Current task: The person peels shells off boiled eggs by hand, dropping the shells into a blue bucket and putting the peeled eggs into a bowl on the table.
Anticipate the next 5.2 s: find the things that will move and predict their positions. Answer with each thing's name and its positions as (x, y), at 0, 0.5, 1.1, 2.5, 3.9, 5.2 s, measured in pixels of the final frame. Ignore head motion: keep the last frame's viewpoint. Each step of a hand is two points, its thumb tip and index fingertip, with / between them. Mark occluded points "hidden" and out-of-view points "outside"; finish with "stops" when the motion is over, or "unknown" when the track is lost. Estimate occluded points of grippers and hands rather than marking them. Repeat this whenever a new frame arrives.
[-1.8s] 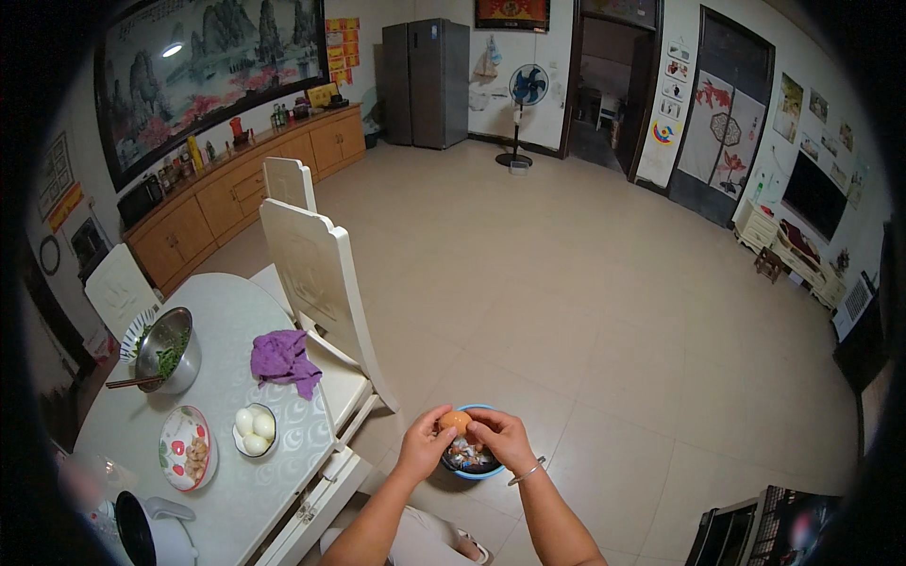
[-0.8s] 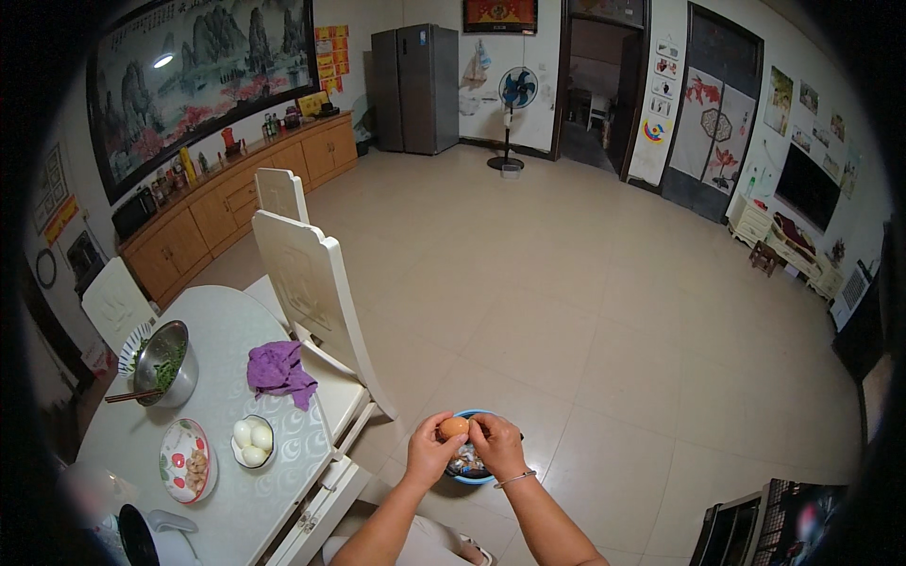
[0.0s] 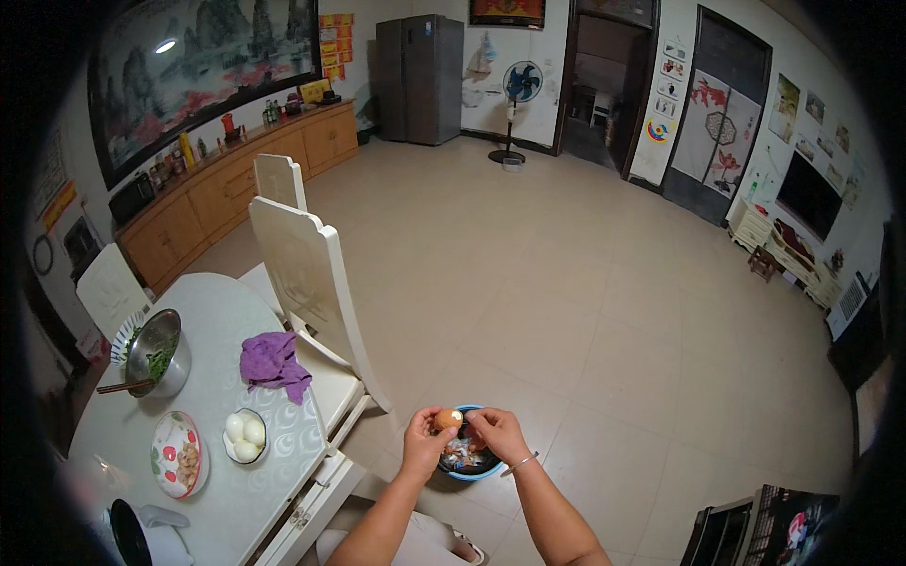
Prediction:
left hand: (455, 429)/(441, 409) (460, 442)/(451, 420) (450, 428)/(442, 413) (440, 421)/(451, 421) (460, 433)/(459, 424) (435, 425)/(452, 427)
right hand: (471, 416)/(467, 420) (471, 426)/(467, 427) (478, 421)/(478, 417) (473, 423)/(470, 417) (469, 435)/(466, 423) (471, 431)/(468, 422)

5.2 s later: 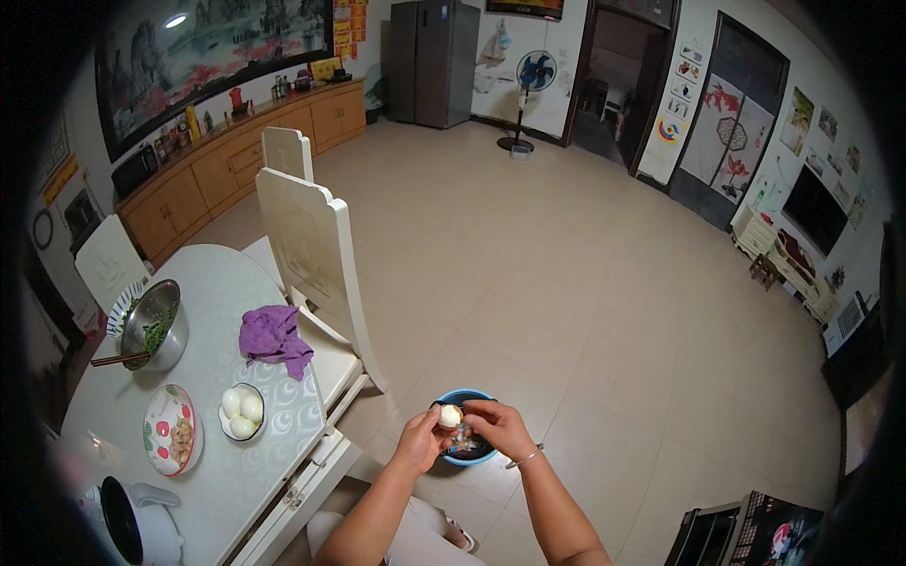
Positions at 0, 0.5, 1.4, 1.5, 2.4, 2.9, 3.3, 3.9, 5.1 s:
left hand: (435, 407)/(452, 410) (454, 419)/(451, 406) (434, 409)/(442, 408) (434, 409)/(441, 408) (455, 425)/(449, 413) (447, 425)/(453, 411) (444, 421)/(452, 407) (464, 435)/(457, 410) (462, 429)/(451, 413)

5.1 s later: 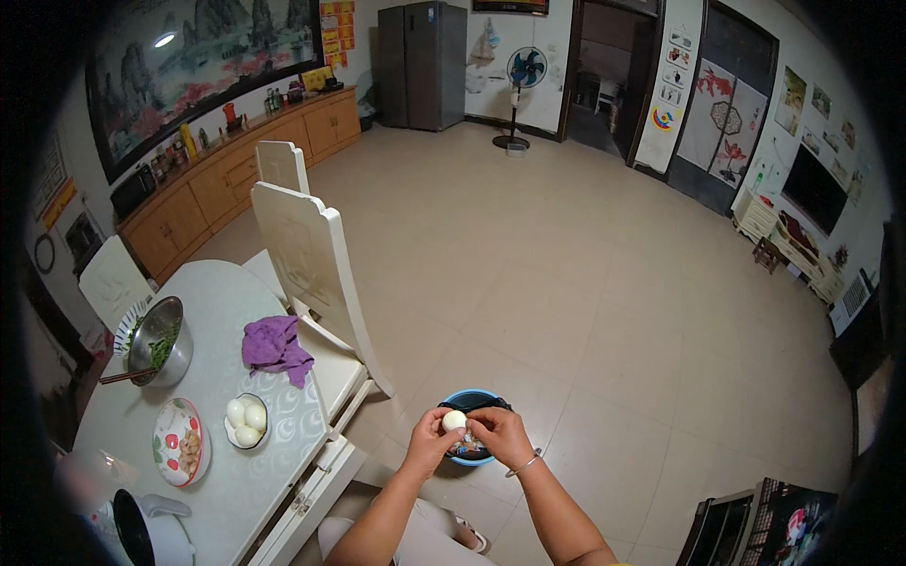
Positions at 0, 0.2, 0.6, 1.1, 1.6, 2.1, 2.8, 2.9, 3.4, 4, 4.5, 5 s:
boiled egg: (454, 423) (453, 423) (456, 429) (438, 422) (454, 428) (454, 429) (446, 429) (442, 431) (435, 422) (452, 429) (453, 431) (447, 424)
left hand: (463, 429)/(453, 414) (463, 430)/(452, 415) (455, 433)/(455, 415) (436, 426)/(440, 409) (463, 435)/(459, 417) (463, 434)/(458, 416) (437, 428)/(447, 416) (440, 426)/(447, 414) (434, 423)/(434, 407) (464, 439)/(455, 415) (460, 439)/(456, 418) (441, 427)/(445, 412)
right hand: (470, 423)/(471, 417) (470, 422)/(473, 417) (479, 418)/(480, 419) (486, 407)/(486, 405) (466, 429)/(463, 419) (473, 424)/(470, 419) (477, 420)/(475, 420) (477, 420)/(474, 419) (493, 407)/(492, 405) (464, 429)/(462, 421) (471, 423)/(469, 420) (482, 417)/(480, 417)

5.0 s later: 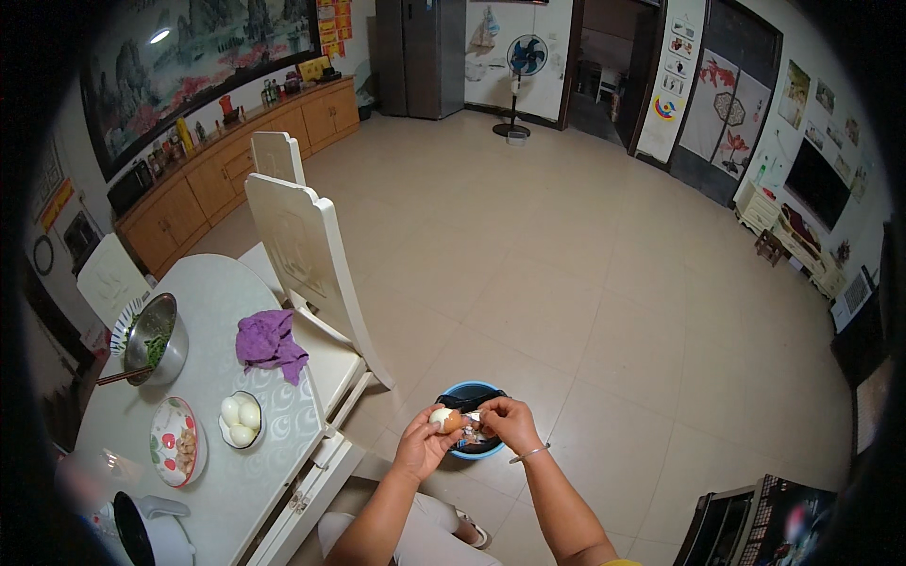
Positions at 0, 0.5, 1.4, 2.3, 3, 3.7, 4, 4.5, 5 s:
boiled egg: (446, 420) (446, 424) (452, 427) (432, 422) (434, 452) (438, 455) (429, 454) (419, 420) (402, 421)
left hand: (440, 423)/(444, 407) (434, 417)/(441, 405) (452, 423)/(442, 404) (422, 420)/(421, 402) (423, 415)/(450, 406) (423, 416)/(458, 410) (415, 415)/(450, 413) (406, 411)/(428, 407) (383, 409)/(420, 423)
right hand: (482, 413)/(480, 412) (485, 415)/(483, 413) (463, 433)/(462, 415) (489, 408)/(485, 398) (464, 423)/(470, 410) (465, 412)/(465, 410) (469, 409)/(471, 409) (486, 427)/(491, 407) (476, 415)/(473, 411)

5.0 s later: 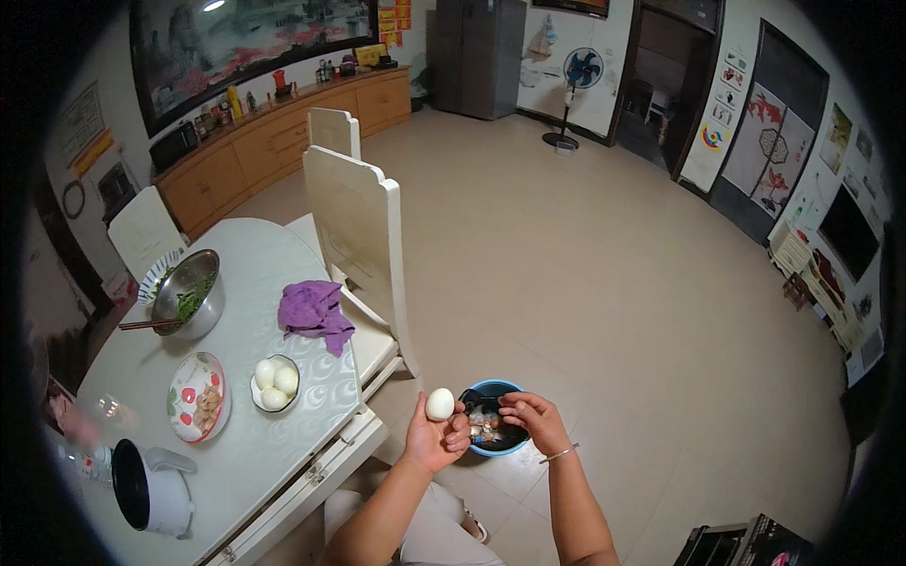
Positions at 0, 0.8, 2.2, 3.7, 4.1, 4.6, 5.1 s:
boiled egg: (440, 405) (353, 415) (259, 386) stops
left hand: (422, 392)/(458, 409) (368, 416)/(370, 394) (267, 385)/(264, 370) (257, 393)/(260, 393) (353, 405)/(355, 404) (438, 414)/(446, 390) (268, 390)/(250, 379)
right hand: (510, 409)/(507, 405) (482, 412)/(485, 417) (399, 390)/(397, 394) (351, 351)/(331, 350) (395, 359)/(388, 347) (532, 412)/(544, 381) (457, 415)/(456, 403)

